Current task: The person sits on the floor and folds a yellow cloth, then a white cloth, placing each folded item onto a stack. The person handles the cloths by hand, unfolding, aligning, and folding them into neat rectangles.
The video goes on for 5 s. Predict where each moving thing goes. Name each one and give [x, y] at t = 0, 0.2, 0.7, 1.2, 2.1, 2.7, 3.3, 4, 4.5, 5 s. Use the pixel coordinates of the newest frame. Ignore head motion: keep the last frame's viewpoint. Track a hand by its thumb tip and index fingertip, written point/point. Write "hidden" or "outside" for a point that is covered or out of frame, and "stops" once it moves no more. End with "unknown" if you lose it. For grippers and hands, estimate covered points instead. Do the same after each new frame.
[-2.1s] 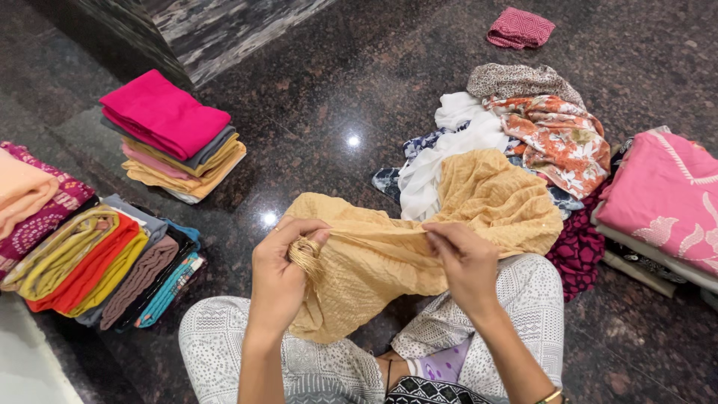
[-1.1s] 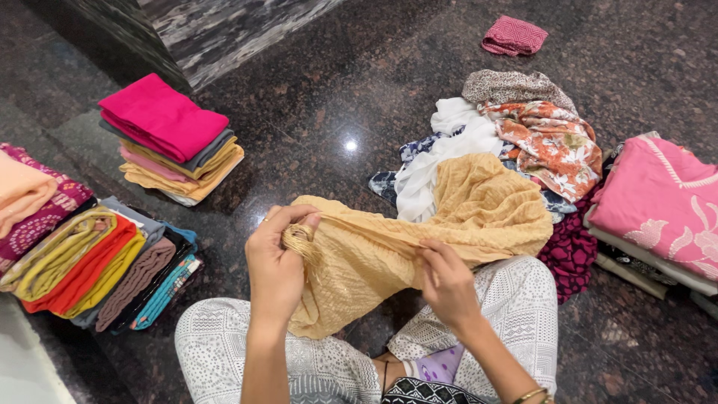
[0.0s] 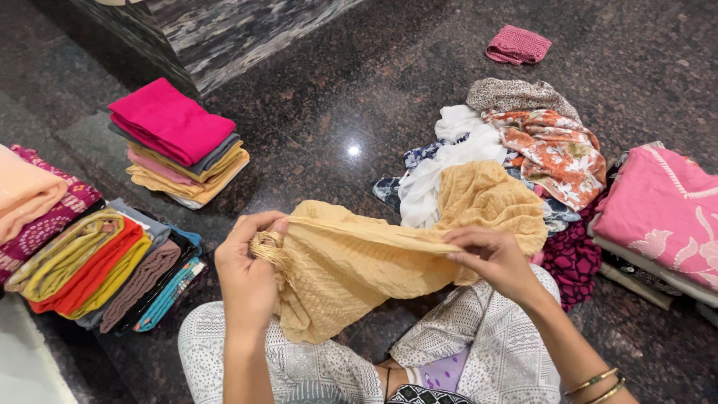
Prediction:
yellow fringed cloth: [387, 256] [386, 258] [377, 255] [377, 259] [376, 260] [372, 261] [349, 92] [353, 260] [353, 268] [360, 304]
left hand: [283, 222]/[285, 219] [280, 223]/[283, 220] [281, 224]/[283, 221] [276, 224]/[279, 221] [272, 226]/[274, 221] [265, 243]/[266, 234] outside [350, 166]/[361, 167] [296, 181]/[318, 166] [246, 222]/[254, 221]
right hand: [452, 256]/[446, 245] [445, 255]/[444, 268] [432, 226]/[439, 221] [422, 265]/[428, 268] [443, 242]/[440, 234] [453, 233]/[451, 230] outside [360, 169]/[355, 180] [435, 201]/[441, 179] [438, 240]/[437, 238]

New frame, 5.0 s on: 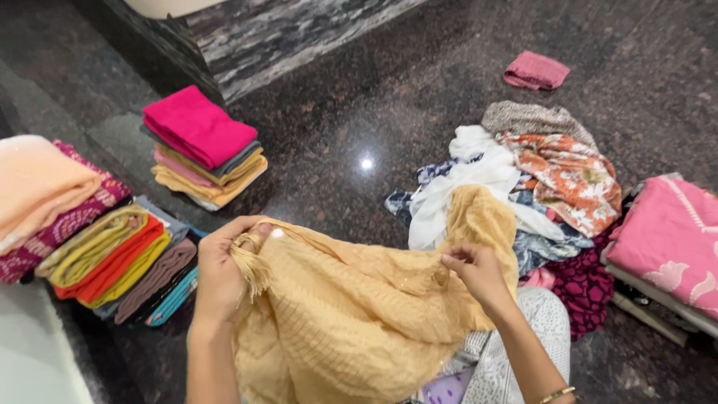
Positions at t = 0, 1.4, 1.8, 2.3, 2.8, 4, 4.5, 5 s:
yellow fringed cloth: [365, 314] [355, 317] [354, 316] [355, 316] [358, 310] outside [421, 125] [378, 270]
left hand: [266, 227]/[274, 227] [272, 259]/[279, 257] [272, 260]/[280, 261] [263, 263]/[271, 263] [265, 257]/[272, 258] outside [374, 1]/[371, 9] [345, 123]/[350, 137]
right hand: [443, 259]/[442, 257] [434, 261]/[434, 267] [445, 268]/[458, 258] [462, 249]/[465, 250] [456, 259]/[459, 231] outside outside [504, 211]/[495, 212]

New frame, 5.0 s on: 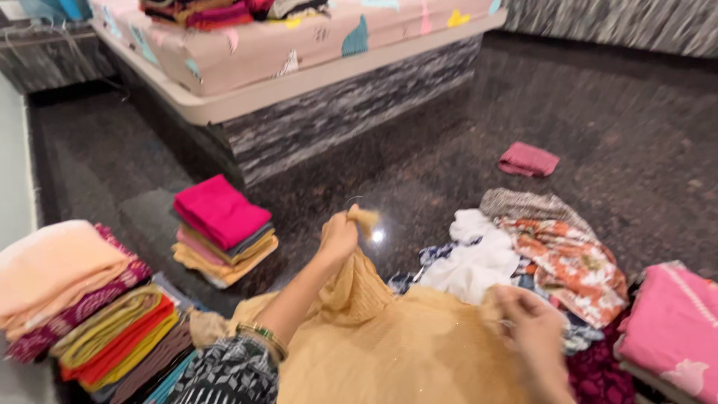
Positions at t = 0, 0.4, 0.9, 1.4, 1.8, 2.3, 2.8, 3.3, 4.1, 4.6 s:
yellow fringed cloth: [387, 348] [363, 392] [346, 371] [340, 365] [349, 387] [339, 393] [325, 358] [321, 309] [334, 334] [341, 353]
left hand: [355, 206]/[359, 217] [357, 348]/[346, 334] [352, 367]/[361, 361] [361, 382]/[368, 374] [297, 359]/[304, 350] [255, 372]/[259, 359] [160, 305]/[166, 293] [161, 195]/[164, 183] [194, 243]/[194, 229] [190, 238]/[191, 227]
right hand: [505, 289]/[497, 289] [389, 363]/[383, 361] [384, 370]/[382, 367] [369, 382]/[370, 370] outside/[385, 384] [428, 354]/[436, 337] [424, 281]/[428, 280] [497, 247]/[500, 247] [512, 288]/[511, 278] [505, 327]/[494, 325]

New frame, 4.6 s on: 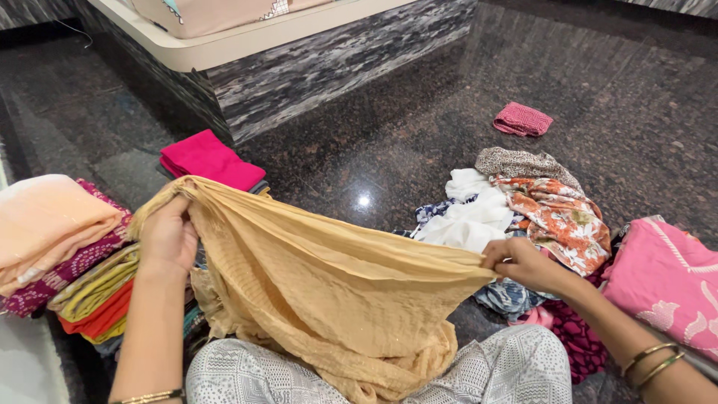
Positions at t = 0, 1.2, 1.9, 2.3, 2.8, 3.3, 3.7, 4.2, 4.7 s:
yellow fringed cloth: [342, 297] [336, 297] [333, 294] [336, 307] [330, 246] outside [425, 10] [402, 44] [397, 78]
left hand: [188, 187]/[188, 176] [180, 213]/[186, 203] [179, 211]/[182, 201] [163, 212]/[167, 202] [141, 133]/[142, 126] outside outside outside outside
right hand: [494, 273]/[484, 272] [483, 250]/[472, 233] [510, 252]/[515, 250] [485, 282]/[483, 274] [491, 206]/[482, 198] outside outside outside outside

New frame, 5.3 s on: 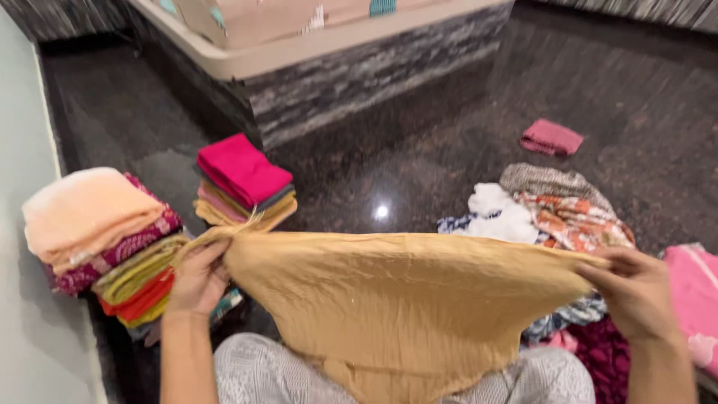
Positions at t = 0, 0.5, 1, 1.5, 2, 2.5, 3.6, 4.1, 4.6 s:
yellow fringed cloth: [398, 309] [397, 360] [402, 363] [397, 368] [385, 358] [388, 371] [382, 347] [405, 80] [411, 2]
left hand: [221, 245]/[229, 236] [296, 276]/[299, 273] [392, 322]/[394, 325] [365, 333]/[379, 323] [320, 384]/[337, 374] [317, 370]/[325, 358] [281, 303]/[286, 291] outside outside
right hand: [583, 268]/[587, 258] [494, 298]/[500, 296] [398, 326]/[409, 312] [400, 345]/[394, 292] [400, 374]/[398, 334] [388, 347]/[393, 329] [433, 312]/[426, 308] outside outside

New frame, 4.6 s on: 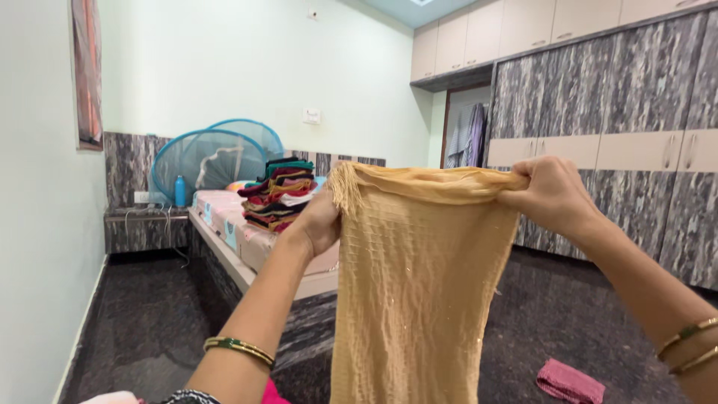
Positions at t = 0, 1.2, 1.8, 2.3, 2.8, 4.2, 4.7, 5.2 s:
yellow fringed cloth: [415, 286] [499, 311] [511, 374] outside outside outside outside outside
left hand: [348, 175]/[364, 174] [449, 386]/[451, 349] outside [380, 368]/[389, 377] [381, 350]/[393, 346] [361, 370]/[341, 344] [349, 396]/[353, 383] [340, 358]/[345, 351]
right hand: [507, 197]/[514, 198] [456, 143]/[482, 158] [542, 248]/[535, 253] outside [536, 355]/[520, 355] [492, 381]/[499, 366] outside/[468, 383] [460, 363]/[460, 356]

